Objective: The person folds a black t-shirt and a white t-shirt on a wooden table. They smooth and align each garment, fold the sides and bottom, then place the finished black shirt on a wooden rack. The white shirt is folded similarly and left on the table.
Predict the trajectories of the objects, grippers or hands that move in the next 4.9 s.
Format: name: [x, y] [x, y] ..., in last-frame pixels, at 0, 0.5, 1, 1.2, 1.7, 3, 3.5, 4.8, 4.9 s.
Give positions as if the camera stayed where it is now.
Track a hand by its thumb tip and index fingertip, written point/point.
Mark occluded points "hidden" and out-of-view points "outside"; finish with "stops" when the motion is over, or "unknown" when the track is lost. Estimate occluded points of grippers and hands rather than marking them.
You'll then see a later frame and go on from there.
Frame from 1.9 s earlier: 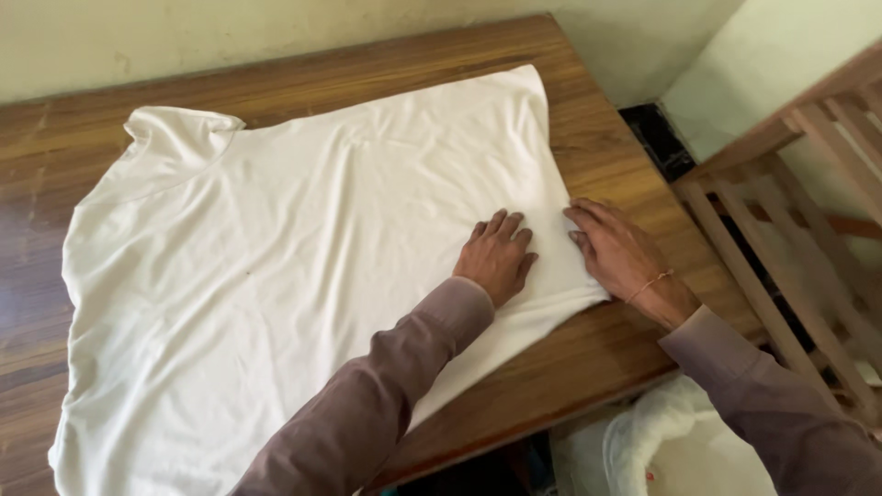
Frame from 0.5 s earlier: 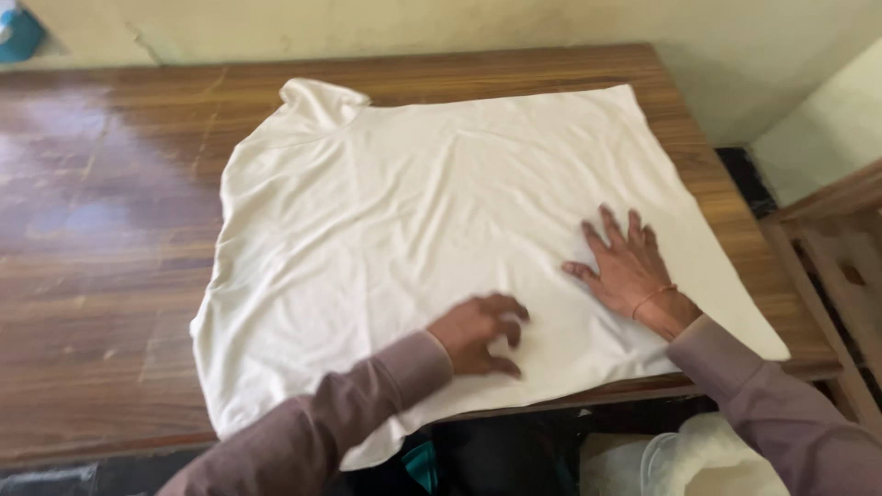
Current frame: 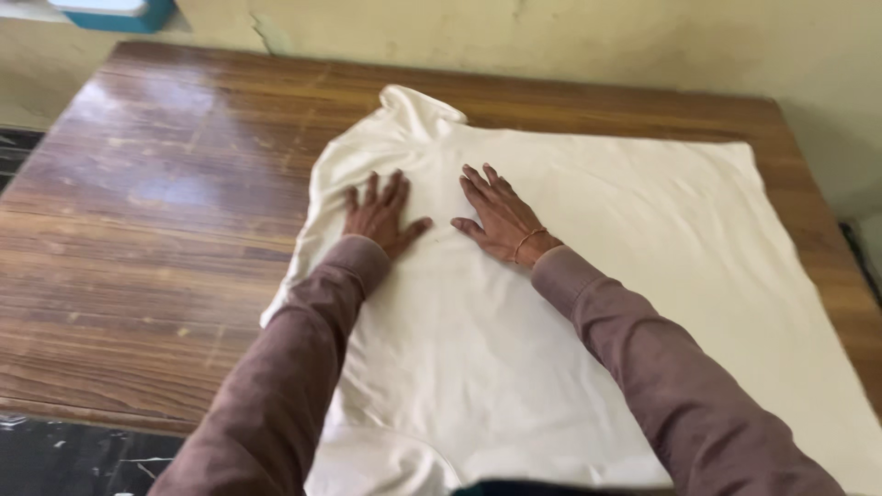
white t-shirt: [544, 303] [527, 284] [530, 277] [531, 273] [524, 263] [501, 257] [503, 249] [491, 245] [491, 245]
left hand: [429, 219]/[403, 176] [409, 177]/[392, 155] [404, 119]/[393, 107] [402, 113]/[392, 94] [402, 121]/[397, 105] [384, 108]/[385, 93] [379, 119]/[387, 104] [392, 114]/[392, 98] [391, 119]/[390, 95]
right hand: [454, 219]/[464, 176] [421, 170]/[451, 124] [448, 123]/[464, 108] [453, 123]/[471, 112] [468, 121]/[469, 118] [451, 111]/[458, 106] [450, 122]/[446, 105] [439, 125]/[433, 90] [439, 128]/[430, 89]

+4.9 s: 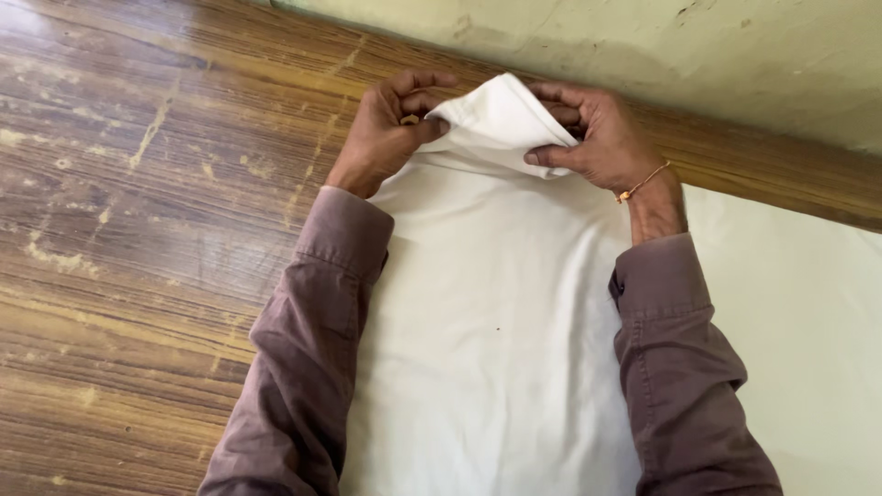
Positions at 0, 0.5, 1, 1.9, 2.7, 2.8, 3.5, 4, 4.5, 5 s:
white t-shirt: [586, 379] [587, 376] [585, 372] [585, 382] [588, 407] [584, 410] [590, 414] [581, 396] [582, 380] [605, 378]
left hand: [446, 128]/[452, 89] [415, 178]/[448, 154] [436, 136]/[438, 133] [447, 132]/[441, 110] [348, 243]/[318, 192] [340, 261]/[319, 213] [287, 230]/[268, 229] [471, 233]/[469, 181] [483, 208]/[468, 151] [626, 209]/[616, 161]
right hand: [527, 164]/[520, 91] [527, 209]/[496, 142] [520, 179]/[514, 169] [504, 205]/[517, 162] [503, 225]/[510, 172] [501, 227]/[507, 173] [506, 224]/[499, 180] [505, 228]/[504, 181] [515, 226]/[550, 159] [648, 224]/[668, 178]

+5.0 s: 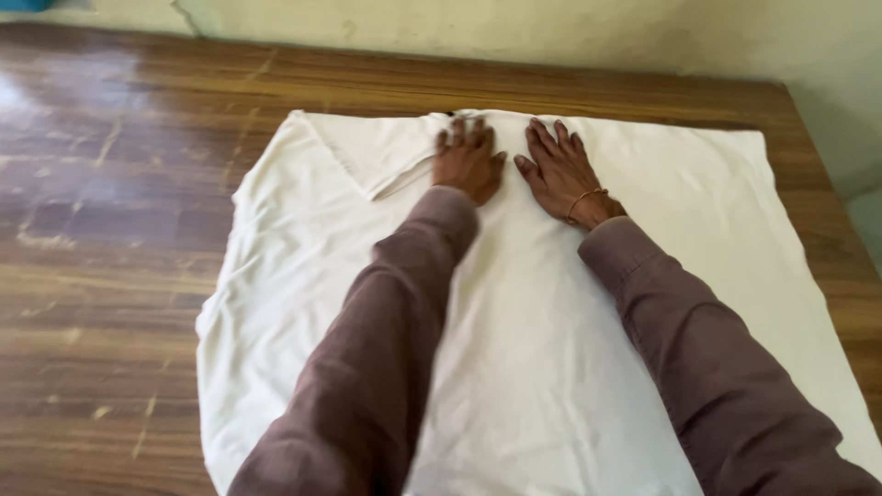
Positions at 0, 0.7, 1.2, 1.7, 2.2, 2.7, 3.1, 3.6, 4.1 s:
white t-shirt: [524, 296] [503, 301] [508, 289] [496, 294] [499, 297] [503, 315] [508, 336] [516, 340] [516, 338]
left hand: [501, 152]/[489, 120] [630, 192]/[605, 149] [479, 138]/[478, 122] [321, 152]/[297, 102] [312, 140]/[298, 111] [293, 185]/[299, 174] [305, 248]/[319, 209] [365, 241]/[382, 216] [510, 221]/[511, 184]
right hand: [517, 158]/[531, 125] [647, 163]/[674, 129] [594, 144]/[611, 122] [392, 150]/[394, 119] [405, 148]/[421, 119] [414, 193]/[425, 183] [429, 237]/[420, 225] [445, 242]/[444, 212] [537, 218]/[540, 182]

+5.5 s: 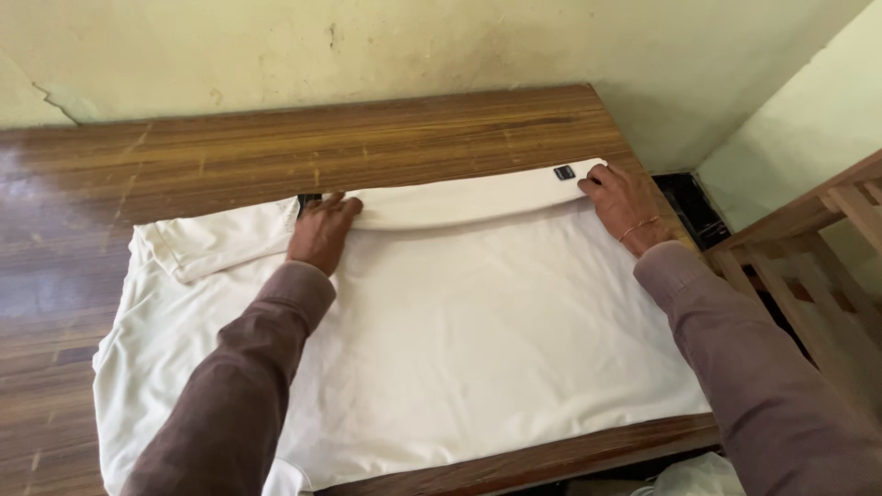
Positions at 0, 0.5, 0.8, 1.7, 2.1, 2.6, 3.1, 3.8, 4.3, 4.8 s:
white t-shirt: [400, 331] [406, 327] [418, 325] [399, 333] [423, 328] [409, 333] [406, 332] [389, 319] [397, 326] [387, 303]
left hand: [341, 218]/[357, 204] [460, 236]/[459, 207] [501, 243]/[501, 211] [324, 257]/[290, 200] [293, 247]/[305, 226] [379, 209]/[370, 175] [446, 230]/[447, 189] [415, 254]/[402, 218] [253, 309]/[233, 265] [260, 295]/[220, 248]
right hand: [596, 192]/[584, 184] [616, 210]/[599, 203] [638, 205]/[631, 200] [406, 229]/[418, 190] [360, 239]/[365, 203] [386, 224]/[397, 186] [496, 211]/[518, 176] [493, 220]/[507, 183] [384, 272]/[389, 230] [370, 264]/[374, 221]

